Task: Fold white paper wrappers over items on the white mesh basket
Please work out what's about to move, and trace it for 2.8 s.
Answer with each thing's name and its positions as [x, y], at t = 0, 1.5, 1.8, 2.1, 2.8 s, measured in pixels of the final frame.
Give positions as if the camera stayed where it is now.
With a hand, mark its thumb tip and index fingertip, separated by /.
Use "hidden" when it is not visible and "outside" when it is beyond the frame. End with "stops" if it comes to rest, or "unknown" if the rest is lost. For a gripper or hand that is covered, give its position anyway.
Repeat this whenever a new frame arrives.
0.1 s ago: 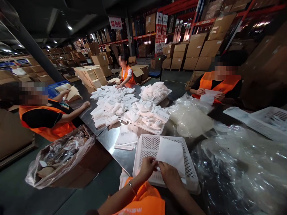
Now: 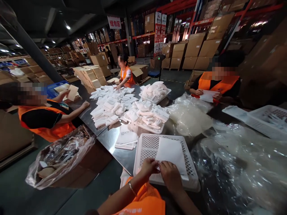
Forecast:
white paper wrapper: [171, 155] [169, 158] [170, 162] [169, 162] [170, 155]
left hand: [161, 161]/[158, 163] [150, 156]/[155, 151] [159, 160]/[168, 155] [160, 161]/[169, 158] [159, 164]/[162, 163]

